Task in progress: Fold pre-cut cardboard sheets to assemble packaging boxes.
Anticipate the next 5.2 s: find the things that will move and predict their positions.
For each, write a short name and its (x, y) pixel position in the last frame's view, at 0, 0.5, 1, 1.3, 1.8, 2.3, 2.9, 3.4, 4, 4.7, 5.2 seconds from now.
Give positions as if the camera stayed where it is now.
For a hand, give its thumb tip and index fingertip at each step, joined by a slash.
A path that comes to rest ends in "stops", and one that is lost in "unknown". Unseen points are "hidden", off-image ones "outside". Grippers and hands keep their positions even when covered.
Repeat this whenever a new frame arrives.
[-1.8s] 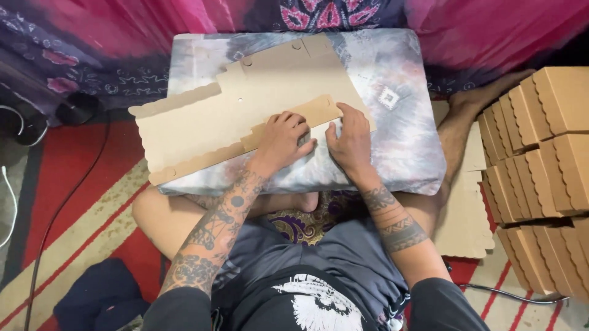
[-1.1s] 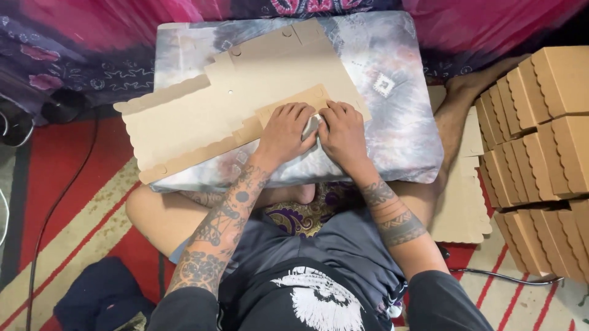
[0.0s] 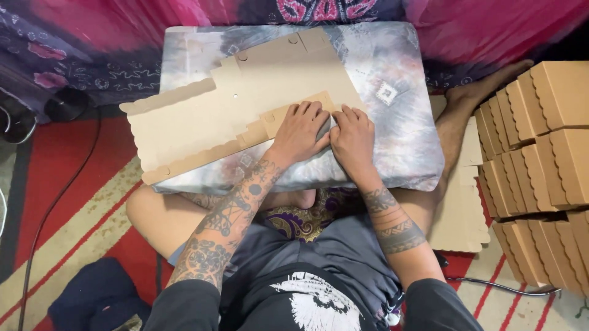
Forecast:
pre-cut cardboard box sheet with scalloped edges: (248, 101) (247, 99) (246, 99) (248, 98) (249, 100) (254, 102) (260, 118) stops
left hand: (332, 134)/(326, 118) (331, 135)/(329, 114) (324, 138)/(318, 111) (297, 147)/(292, 122) (278, 143)/(278, 110) (284, 145)/(287, 118) (298, 144)/(306, 122) (297, 138)/(304, 120) (294, 135)/(300, 118) stops
right hand: (337, 127)/(334, 114) (335, 126)/(334, 113) (331, 128)/(328, 117) (305, 134)/(312, 118) (277, 170)/(277, 139) (282, 152)/(288, 121) (293, 151)/(309, 125) (309, 141)/(330, 118) (308, 145)/(323, 120) (316, 135)/(332, 114) (316, 145)/(324, 121)

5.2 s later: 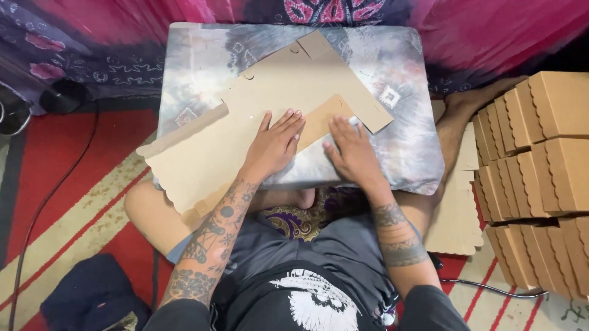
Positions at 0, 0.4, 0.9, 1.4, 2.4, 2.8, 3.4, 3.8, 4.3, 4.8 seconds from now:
pre-cut cardboard box sheet with scalloped edges: (263, 120) (262, 118) (266, 121) (267, 119) (256, 122) (247, 123) (248, 125) (248, 121) (250, 122) (252, 128)
left hand: (298, 137)/(305, 121) (298, 136)/(305, 119) (300, 138)/(307, 120) (303, 135)/(308, 129) (347, 178)/(351, 138) (339, 148)/(340, 125) (341, 139)/(331, 109) (345, 142)/(335, 115) (346, 146)/(336, 116) (337, 134)/(346, 118)
right hand: (322, 145)/(329, 121) (291, 171)/(303, 141) (307, 142)/(332, 122) (359, 157)/(375, 128) (349, 122)/(368, 103) (337, 170)/(348, 137) (348, 139)/(362, 113) (330, 153)/(337, 123) (337, 158)/(337, 125) (325, 158)/(346, 132)

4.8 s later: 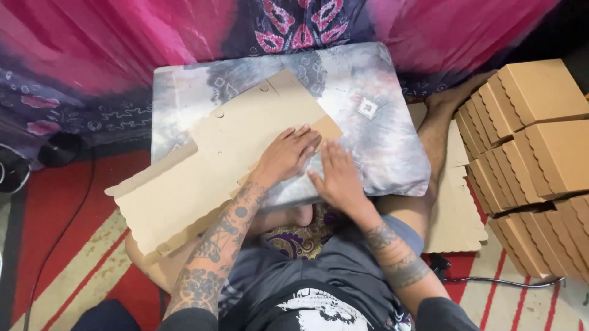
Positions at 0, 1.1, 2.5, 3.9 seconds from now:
pre-cut cardboard box sheet with scalloped edges: (233, 154) (232, 153) (233, 150) (244, 144)
left hand: (313, 149)/(320, 133) (290, 156)/(318, 125) (288, 148)/(312, 121) (287, 164)/(290, 147)
right hand: (306, 173)/(323, 146) (312, 154)/(331, 133) (281, 180)/(297, 153) (293, 159)/(302, 133)

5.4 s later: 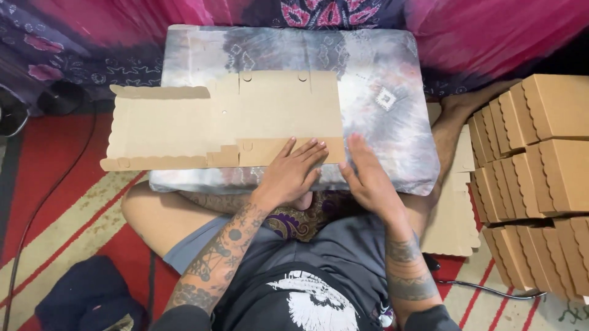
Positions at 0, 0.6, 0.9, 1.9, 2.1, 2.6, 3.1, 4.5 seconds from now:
pre-cut cardboard box sheet with scalloped edges: (236, 119) (236, 118) (238, 119) (237, 119) (237, 117) (233, 118) (312, 80) (285, 86)
left hand: (321, 170)/(329, 151) (322, 191)/(324, 141) (322, 188)/(324, 137) (329, 189)/(324, 148) (329, 189)/(324, 148) (331, 177)/(318, 136) (311, 151)/(317, 148) (273, 179)/(268, 144)
right hand: (339, 166)/(347, 138) (315, 183)/(328, 157) (317, 178)/(328, 156) (328, 176)/(352, 142) (328, 168)/(331, 154) (330, 126)/(326, 125) (338, 164)/(340, 156) (331, 154)/(363, 122)

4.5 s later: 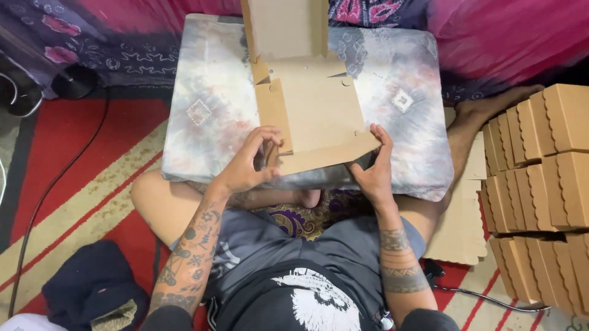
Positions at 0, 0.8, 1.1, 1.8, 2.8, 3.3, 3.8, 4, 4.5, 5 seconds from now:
pre-cut cardboard box sheet with scalloped edges: (304, 85) (293, 86) (292, 86) (286, 81) (285, 81) (290, 81) (290, 79) (289, 80) (284, 82) (284, 85)
left hand: (285, 178)/(282, 142) (290, 176)/(264, 145) (255, 169)/(257, 153) (254, 142)/(239, 120) (300, 185)/(285, 141) (338, 180)/(330, 136) (339, 179)/(326, 136) (337, 173)/(319, 138) (291, 168)/(266, 138) (306, 173)/(290, 146)
right hand: (345, 157)/(380, 126) (334, 171)/(348, 162) (338, 150)/(354, 151) (247, 173)/(263, 138) (294, 158)/(304, 140) (317, 159)/(327, 135) (327, 157)/(338, 137) (330, 150)/(351, 123) (296, 155)/(323, 122) (298, 155)/(304, 135)

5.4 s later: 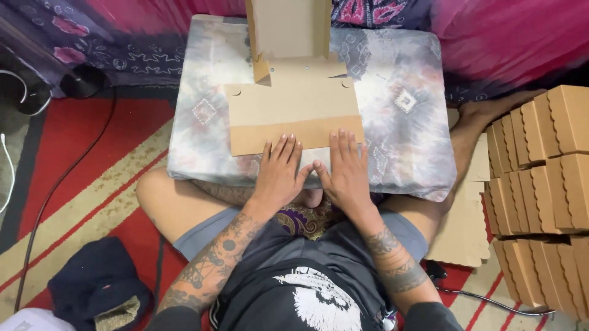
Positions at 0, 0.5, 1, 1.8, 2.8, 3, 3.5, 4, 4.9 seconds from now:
pre-cut cardboard box sheet with scalloped edges: (294, 82) (302, 79) (307, 79) (274, 76) stops
left hand: (314, 167)/(301, 144) (286, 165)/(291, 151) (295, 164)/(301, 148) (300, 139)/(302, 119) (302, 133)/(306, 120) stops
right hand: (313, 161)/(332, 134) (300, 157)/(329, 139) (311, 182)/(314, 151) (323, 153)/(338, 125) (332, 139)/(339, 113) (305, 184)/(301, 150) (306, 182)/(305, 146) (309, 168)/(314, 134) (338, 115)/(350, 92)

